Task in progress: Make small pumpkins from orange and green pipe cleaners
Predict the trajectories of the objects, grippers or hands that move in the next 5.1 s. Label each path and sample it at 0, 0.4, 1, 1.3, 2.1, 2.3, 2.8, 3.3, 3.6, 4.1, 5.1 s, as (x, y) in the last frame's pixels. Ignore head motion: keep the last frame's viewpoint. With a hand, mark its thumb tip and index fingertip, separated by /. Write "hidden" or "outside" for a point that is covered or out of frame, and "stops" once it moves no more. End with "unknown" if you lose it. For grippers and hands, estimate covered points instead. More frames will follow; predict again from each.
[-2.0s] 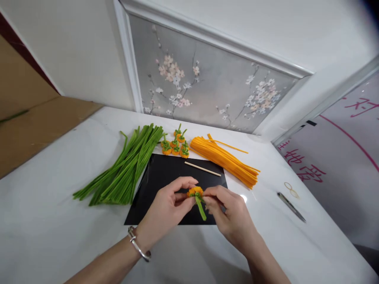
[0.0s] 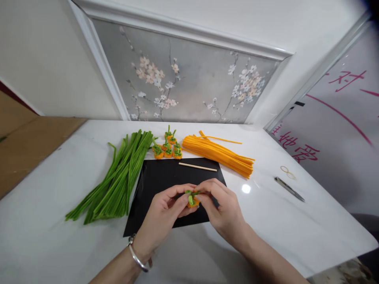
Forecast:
orange pipe-cleaner pumpkin with green stem: (192, 200) (193, 196) (192, 195) (191, 199) (191, 193) (192, 193) (190, 191) (193, 192) (194, 192) (194, 193) (190, 192)
left hand: (193, 194)/(197, 190) (189, 194)/(194, 192) (191, 199)/(190, 198) (190, 202)/(187, 203) (191, 196)/(190, 199) (192, 195)/(192, 198) (189, 191)/(192, 193) (188, 197)/(194, 198) (189, 197)/(194, 197) (188, 199)/(197, 200) (190, 196)/(194, 198)
right hand: (202, 193)/(195, 195) (202, 195)/(197, 200) (202, 200)/(195, 202) (200, 209)/(191, 213) (201, 198)/(197, 202) (203, 198)/(193, 197) (200, 204)/(187, 198) (196, 199)/(195, 205) (201, 198)/(199, 204) (199, 196)/(199, 205) (197, 205)/(189, 200)

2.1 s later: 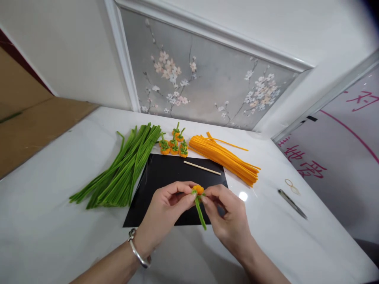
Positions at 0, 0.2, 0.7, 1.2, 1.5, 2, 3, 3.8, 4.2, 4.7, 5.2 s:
orange pipe-cleaner pumpkin with green stem: (197, 192) (198, 191) (196, 189) (199, 191) (199, 191) (200, 192) (196, 191) (194, 196) (193, 206) (196, 197) (198, 193)
right hand: (206, 198)/(202, 201) (209, 198)/(199, 196) (205, 204)/(193, 196) (201, 198)/(200, 204) (206, 198)/(204, 204) (204, 195)/(203, 204) (202, 204)/(194, 199) (206, 192)/(198, 190) (207, 201)/(193, 206) (206, 202)/(194, 204) (208, 197)/(196, 198)

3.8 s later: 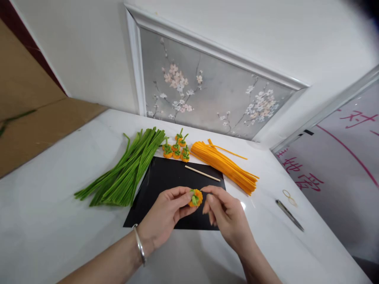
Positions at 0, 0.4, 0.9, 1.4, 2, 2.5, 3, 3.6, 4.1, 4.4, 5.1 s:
orange pipe-cleaner pumpkin with green stem: (196, 198) (195, 208) (199, 199) (200, 195) (199, 193) (199, 194) (199, 193) (201, 196) (200, 194) (200, 192) (198, 197)
left hand: (197, 193)/(197, 196) (201, 200)/(200, 201) (199, 198)/(198, 200) (198, 198)/(199, 202) (202, 199)/(199, 197) (195, 194)/(198, 198) (192, 197)/(198, 199) (198, 195)/(202, 200) (196, 195)/(199, 199) (196, 195)/(198, 196) (200, 199)/(199, 185)
right hand: (208, 195)/(200, 193) (208, 204)/(195, 208) (207, 205)/(196, 206) (210, 199)/(198, 200) (207, 201)/(197, 201) (208, 201)/(199, 198) (206, 199)/(203, 205) (208, 199)/(204, 205) (204, 199)/(202, 205) (206, 200)/(204, 206) (208, 194)/(205, 191)

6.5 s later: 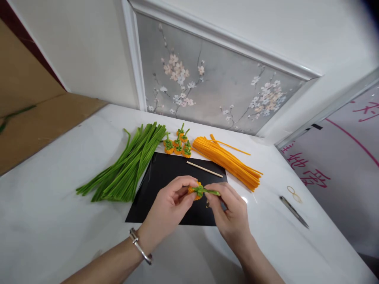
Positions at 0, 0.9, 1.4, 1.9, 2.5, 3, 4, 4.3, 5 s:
orange pipe-cleaner pumpkin with green stem: (197, 191) (197, 186) (200, 191) (199, 194) (201, 197) (198, 193) (202, 204) (198, 197) (198, 200)
left hand: (195, 193)/(200, 187) (196, 193)/(200, 187) (199, 194)/(203, 189) (200, 199)/(207, 191) (203, 199)/(206, 189) (203, 204)/(207, 186) (196, 211)/(205, 197) (198, 206)/(203, 198) (204, 205)/(207, 203)
right hand: (209, 195)/(203, 191) (204, 194)/(201, 197) (203, 195)/(206, 201) (208, 190)/(207, 195) (208, 191)/(208, 195) (212, 189)/(209, 189) (209, 197)/(201, 198) (209, 200)/(203, 200) (211, 201)/(204, 206)

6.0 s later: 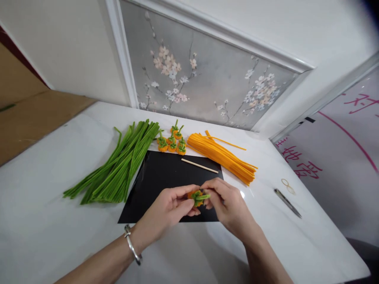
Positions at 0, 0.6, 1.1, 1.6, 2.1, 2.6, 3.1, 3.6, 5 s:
orange pipe-cleaner pumpkin with green stem: (197, 197) (195, 191) (195, 194) (195, 197) (197, 195) (197, 193) (196, 192) (193, 192) (189, 198)
left hand: (201, 201)/(206, 190) (198, 193)/(200, 182) (197, 192)/(199, 185) (198, 199)/(205, 188) (198, 195)/(202, 185) (197, 190)/(200, 182) (196, 189)/(195, 188) (196, 199)/(197, 181) (188, 202)/(198, 196)
right hand: (209, 191)/(203, 193) (203, 192)/(203, 196) (201, 193)/(201, 200) (202, 195)/(200, 198) (203, 186)/(203, 195) (201, 190)/(202, 197) (211, 182)/(208, 187) (199, 193)/(201, 200) (200, 197)/(190, 199)

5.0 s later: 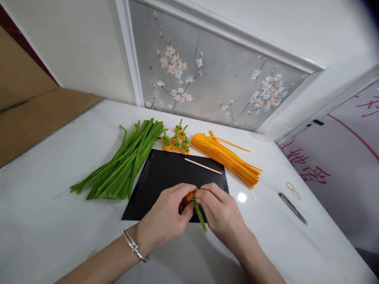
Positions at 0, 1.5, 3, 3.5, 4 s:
orange pipe-cleaner pumpkin with green stem: (191, 197) (218, 169) (206, 177) (205, 179) (200, 190)
left hand: (190, 201)/(201, 196) (186, 184)/(193, 175) (205, 201)/(203, 206) (205, 197)/(202, 205) (200, 196)/(196, 205)
right hand: (203, 198)/(193, 199) (209, 180)/(206, 186) (203, 192)/(200, 203) (204, 193)/(196, 195) (202, 199)/(194, 202)

